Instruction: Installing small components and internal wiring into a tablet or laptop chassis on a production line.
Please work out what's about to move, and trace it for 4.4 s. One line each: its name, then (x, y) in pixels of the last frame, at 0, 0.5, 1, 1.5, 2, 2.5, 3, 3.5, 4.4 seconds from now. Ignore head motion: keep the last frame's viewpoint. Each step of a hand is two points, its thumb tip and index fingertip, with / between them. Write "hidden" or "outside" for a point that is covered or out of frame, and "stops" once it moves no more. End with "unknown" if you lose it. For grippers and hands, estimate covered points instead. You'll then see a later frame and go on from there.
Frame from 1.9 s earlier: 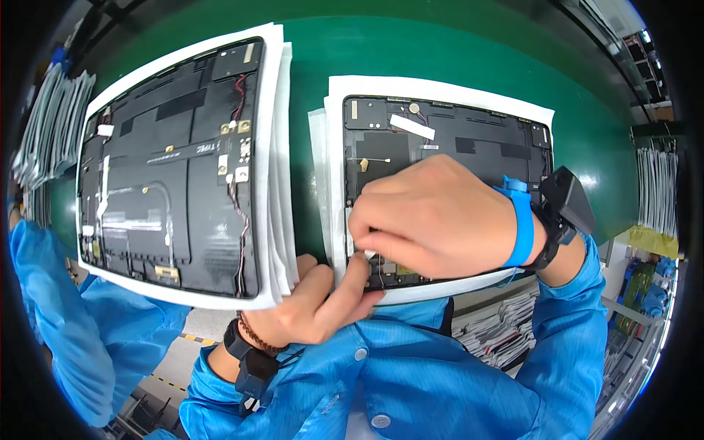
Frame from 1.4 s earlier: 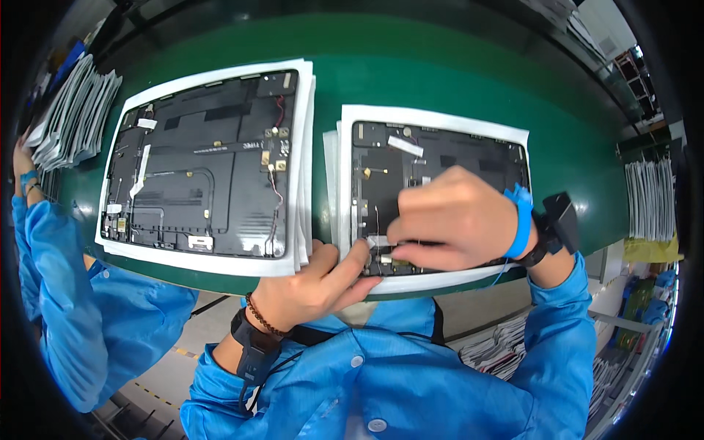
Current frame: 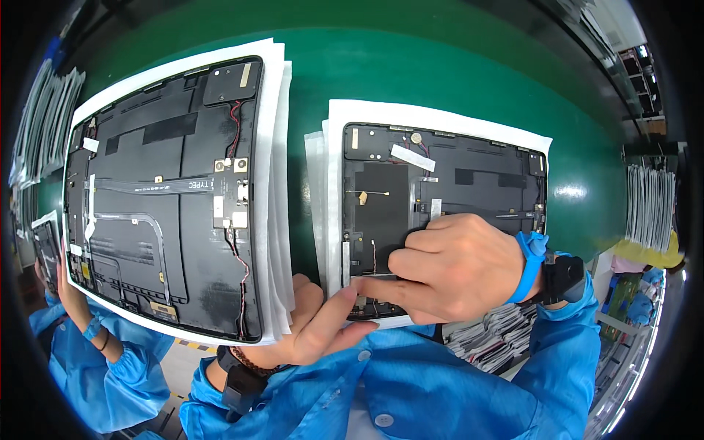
left hand: (364, 325)/(354, 281) (363, 325)/(345, 280) (367, 315)/(354, 270) (373, 311)/(367, 276) (360, 302)/(368, 276) (358, 302)/(367, 275) (364, 316)/(359, 266) (359, 319)/(354, 270) (358, 315)/(353, 258)
right hand: (407, 298)/(371, 279) (431, 393)/(419, 385) (440, 253)/(438, 238) (454, 249)/(457, 236) (451, 253)/(455, 240) (447, 251)/(451, 238) (434, 248)/(437, 234) (421, 382)/(402, 366) (551, 74)/(528, 67)

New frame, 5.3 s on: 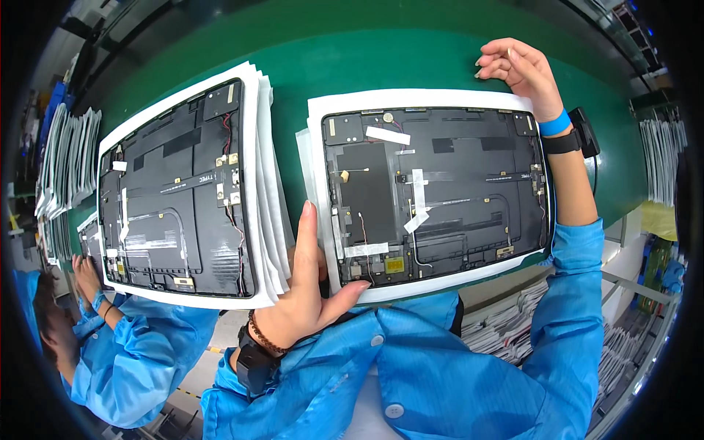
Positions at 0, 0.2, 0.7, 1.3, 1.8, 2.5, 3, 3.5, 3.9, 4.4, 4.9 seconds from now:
black tablet chassis with white foam sheet: (440, 191) (440, 191) (440, 191) (440, 191) (440, 191) (454, 207) (453, 204) (449, 196) (455, 180) (464, 177) (219, 171)
left hand: (359, 281)/(299, 199) (361, 281)/(298, 200) (329, 262)/(301, 197) (313, 232)/(313, 212) (325, 230)/(324, 240) (341, 277)/(296, 236) (341, 265)/(333, 194) (337, 246)/(341, 193) (354, 238)/(355, 182) (378, 261)/(358, 180) (72, 241)/(78, 192)
right hand: (508, 49)/(482, 48) (509, 50)/(483, 49) (504, 54)/(480, 51) (498, 56)/(476, 53) (496, 57)/(476, 56) unknown

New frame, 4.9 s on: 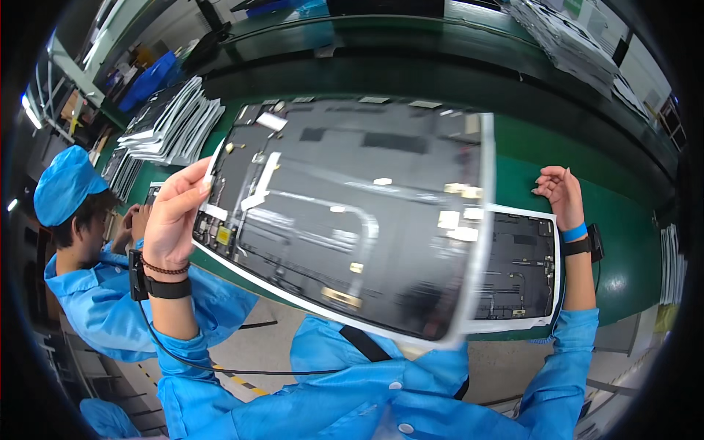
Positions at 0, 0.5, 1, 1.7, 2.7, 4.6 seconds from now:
black tablet chassis with white foam sheet: (336, 207) (295, 203) (283, 201) (302, 200) stops
left hand: (208, 184)/(228, 155) (203, 192)/(216, 171) (195, 192)/(207, 176) (268, 320)/(263, 302) (413, 303)/(418, 292) (416, 325)/(407, 307)
right hand: (567, 167)/(544, 171) (561, 170)/(541, 172) (538, 240)/(527, 221) (435, 296)/(436, 289) (435, 299)/(436, 290) (434, 304)/(439, 294)

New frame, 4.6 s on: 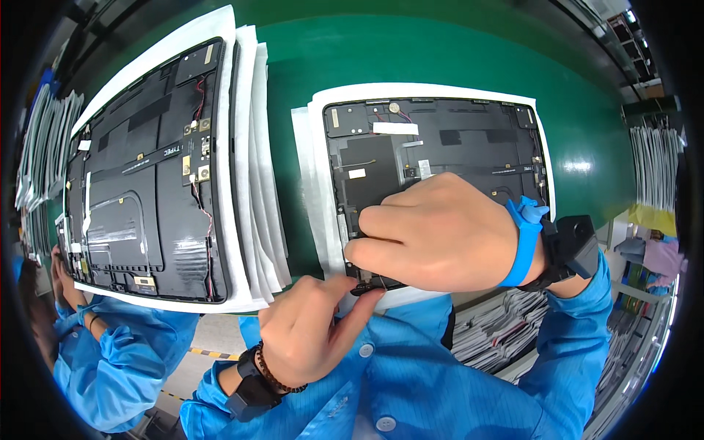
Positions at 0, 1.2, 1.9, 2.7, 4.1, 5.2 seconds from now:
left hand: (370, 294)/(346, 279) (373, 299)/(359, 280) (375, 295)/(359, 279) (365, 302)/(366, 297) (350, 299)/(361, 267) (350, 296)/(357, 290)
right hand: (386, 265)/(390, 252) (396, 260)/(390, 245) (385, 265)/(386, 251) (428, 269)/(395, 247) (373, 250)/(382, 239) (374, 262)/(383, 246)

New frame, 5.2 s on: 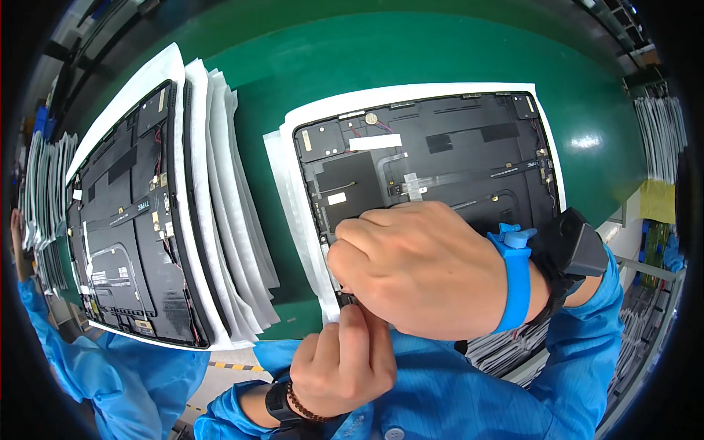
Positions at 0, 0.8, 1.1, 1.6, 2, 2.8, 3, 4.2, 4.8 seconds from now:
left hand: (350, 316)/(356, 310) (356, 316)/(359, 309) (358, 318)/(362, 306) (359, 324)/(367, 308) (358, 325)/(368, 309) (362, 327)/(370, 305) (362, 327)/(370, 305) (321, 329)/(338, 306) (352, 319)/(349, 302)
right hand: (368, 285)/(375, 269) (367, 287)/(370, 279) (367, 292)/(370, 280) (367, 279)/(373, 269) (368, 279)/(373, 266) (371, 278)/(372, 267) (372, 276)/(373, 266) (374, 268)/(375, 260) (372, 266)/(371, 259)

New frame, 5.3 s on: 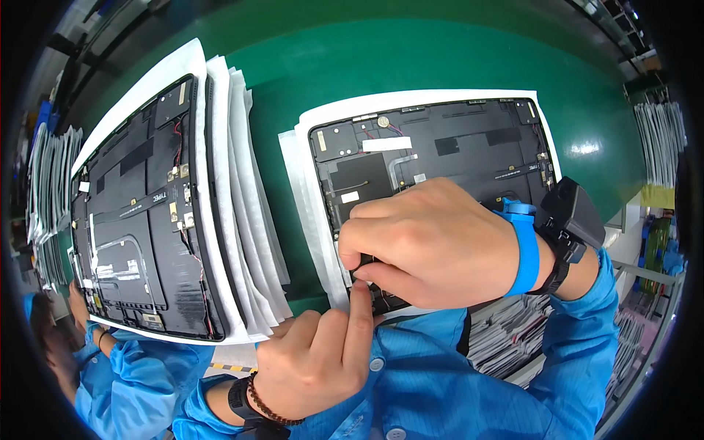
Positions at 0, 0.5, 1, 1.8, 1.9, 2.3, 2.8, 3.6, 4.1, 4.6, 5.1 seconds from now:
black tablet chassis with white foam sheet: (433, 185) (433, 185) (433, 185) (433, 185) (433, 185) (433, 185) (433, 185) (438, 190) (464, 194) (481, 180) (472, 144)
left hand: (361, 315)/(356, 282) (359, 316)/(354, 282) (378, 324)/(333, 306) (330, 286)/(321, 274) (330, 286)/(319, 272) (330, 275)/(316, 263) (332, 277)/(319, 251) (330, 255)/(328, 244) (363, 304)/(349, 251) (302, 368)/(272, 237) (145, 437)/(137, 259)
right hand: (368, 266)/(371, 261) (428, 281)/(414, 268) (420, 285)/(375, 268) (516, 155)/(503, 132) (514, 155)/(503, 133) (509, 157)/(502, 139) (506, 162)/(504, 144) (505, 161)/(505, 142) (512, 159)/(509, 131) (588, 142)/(563, 130) (611, 143)/(577, 111)

